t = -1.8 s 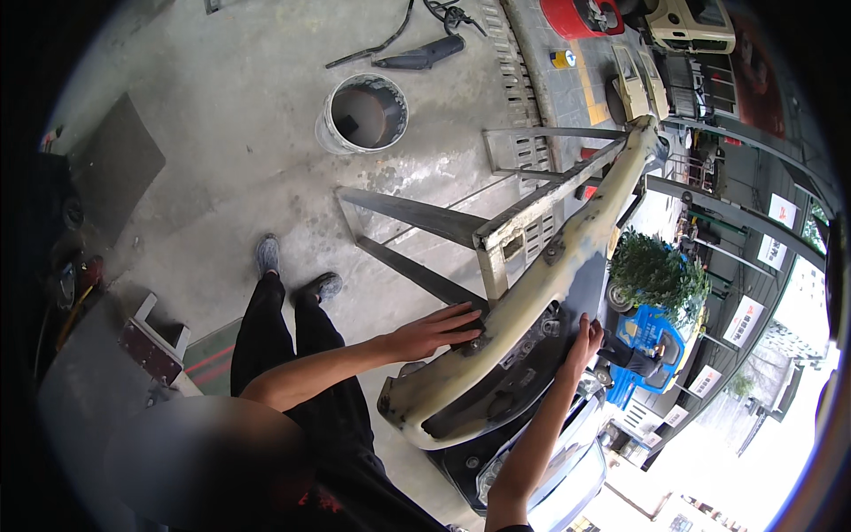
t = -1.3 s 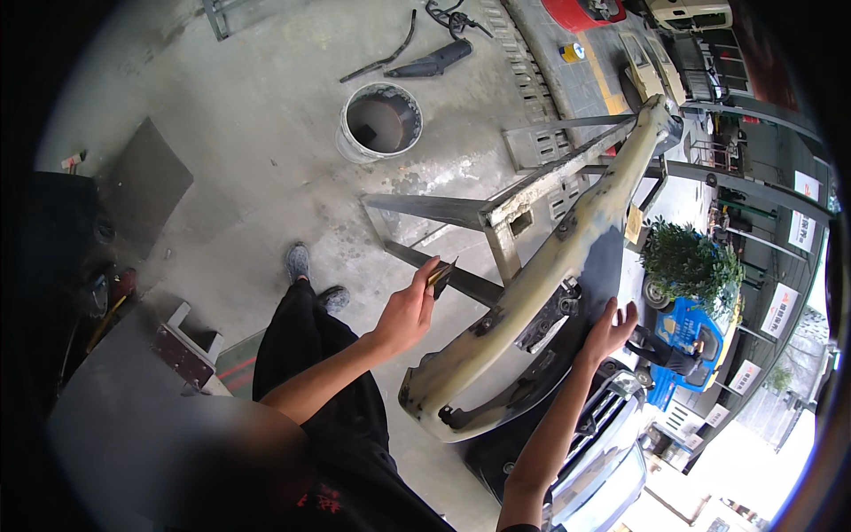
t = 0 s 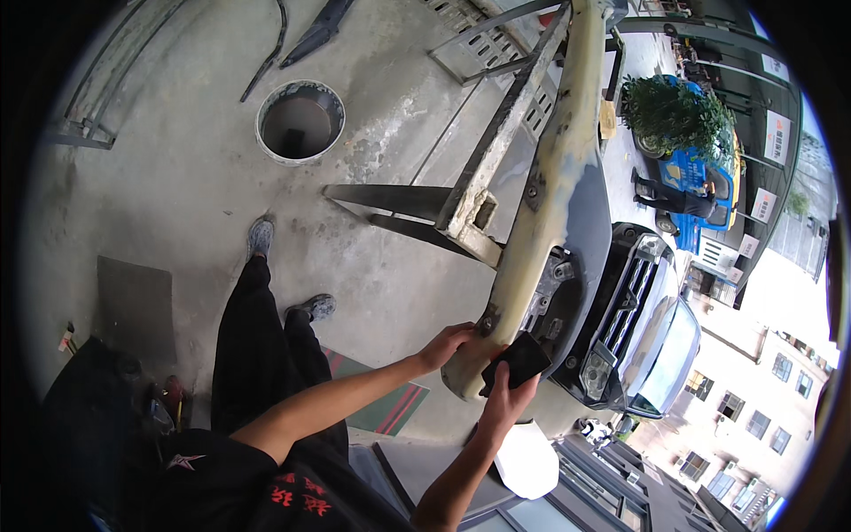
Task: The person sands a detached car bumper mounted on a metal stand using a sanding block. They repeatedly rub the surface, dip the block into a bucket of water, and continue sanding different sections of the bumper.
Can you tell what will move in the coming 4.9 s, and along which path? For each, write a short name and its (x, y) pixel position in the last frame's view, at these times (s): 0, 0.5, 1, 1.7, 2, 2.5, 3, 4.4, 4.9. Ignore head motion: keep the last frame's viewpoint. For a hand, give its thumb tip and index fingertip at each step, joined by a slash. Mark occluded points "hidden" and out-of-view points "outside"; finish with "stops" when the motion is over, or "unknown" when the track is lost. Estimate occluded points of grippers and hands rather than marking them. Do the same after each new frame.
black sanding block: (516, 363) (513, 350) (510, 349) (507, 348) (507, 366) (507, 361) (512, 358) (509, 365) (505, 356)
left hand: (475, 332)/(487, 333) (479, 338)/(484, 345) (482, 344)/(484, 351) (480, 349)/(484, 353) (485, 356)/(481, 356) (488, 350)/(470, 357) (482, 344)/(477, 355) (454, 327)/(478, 353) (454, 330)/(479, 355)
right hand: (512, 362)/(519, 352) (503, 342)/(518, 341) (503, 342)/(526, 346) (503, 342)/(531, 342) (498, 352)/(530, 364) (497, 344)/(520, 362) (502, 339)/(520, 359) (500, 351)/(521, 377) (504, 343)/(528, 364)

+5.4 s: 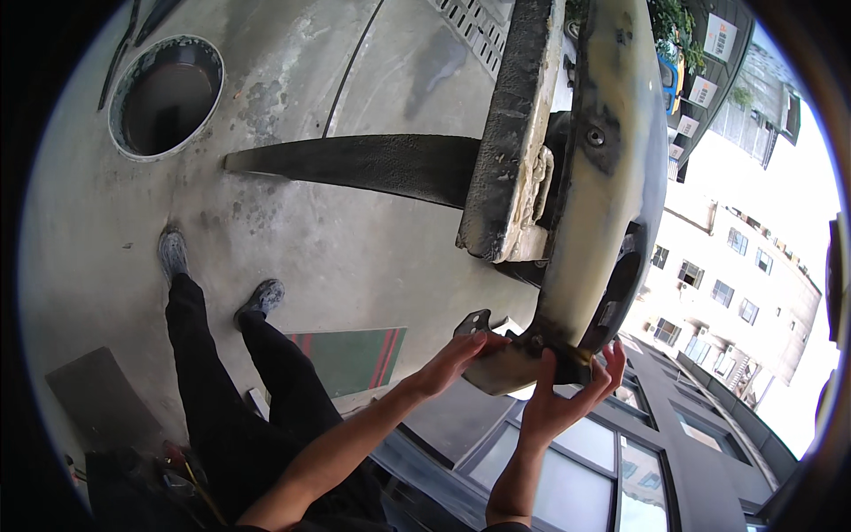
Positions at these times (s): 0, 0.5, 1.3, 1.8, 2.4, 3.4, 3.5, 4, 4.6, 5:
black sanding block: (568, 364) (566, 348) (562, 329) (556, 311) (550, 299) (549, 315) (548, 316) (542, 318) (532, 316) (521, 294)
left hand: (477, 331)/(508, 341) (520, 327)/(522, 286) (520, 352)/(529, 332) (528, 342)/(521, 332) (528, 340)/(515, 336) (519, 336)/(512, 335) (520, 336)/(512, 335) (517, 337)/(505, 338) stops
right hand: (551, 347)/(587, 351) (552, 333)/(582, 340) (554, 328)/(577, 321) (559, 316)/(566, 303) (555, 311)/(551, 294) (558, 321)/(560, 306) (558, 321)/(560, 305) (562, 327)/(566, 311) (556, 329)/(561, 316) (548, 303)/(548, 290)

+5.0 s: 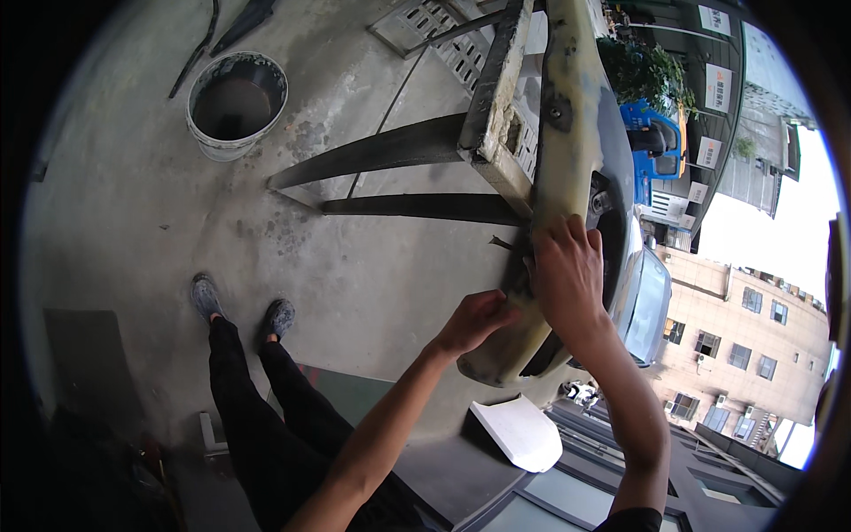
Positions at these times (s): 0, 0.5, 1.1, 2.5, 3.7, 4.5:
black sanding block: (519, 251) (535, 257) (523, 262) (573, 307) (343, 285) hidden
left hand: (516, 316)/(512, 318) (520, 311)/(514, 314) (517, 311)/(512, 316) (517, 311)/(514, 312) (273, 178)/(273, 188) (219, 132)/(217, 134)
right hand: (543, 260)/(541, 245) (549, 268)/(552, 254) (547, 261)/(544, 255) (567, 313)/(582, 312) (322, 284)/(322, 291) (245, 155)/(251, 153)

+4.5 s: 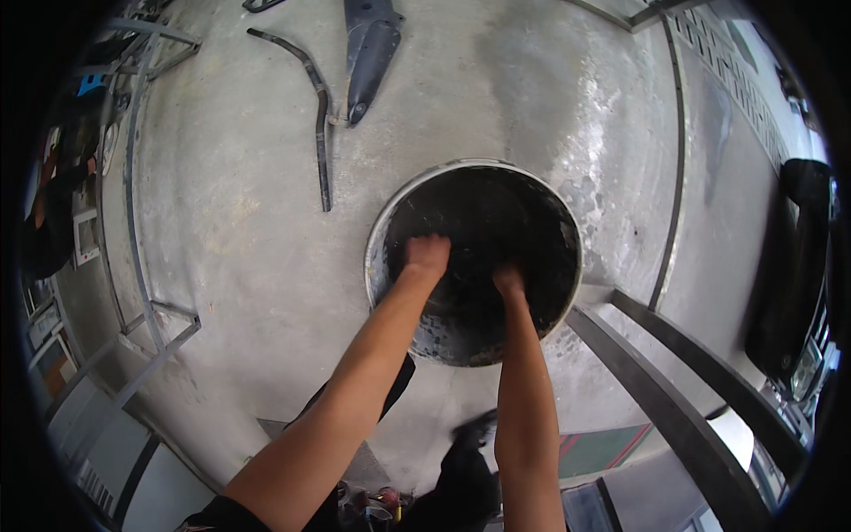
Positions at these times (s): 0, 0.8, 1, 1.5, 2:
left hand: (443, 252)/(439, 252) (201, 270)/(203, 279) (180, 313)/(185, 311) unknown
right hand: (493, 262)/(500, 253) outside outside outside outside

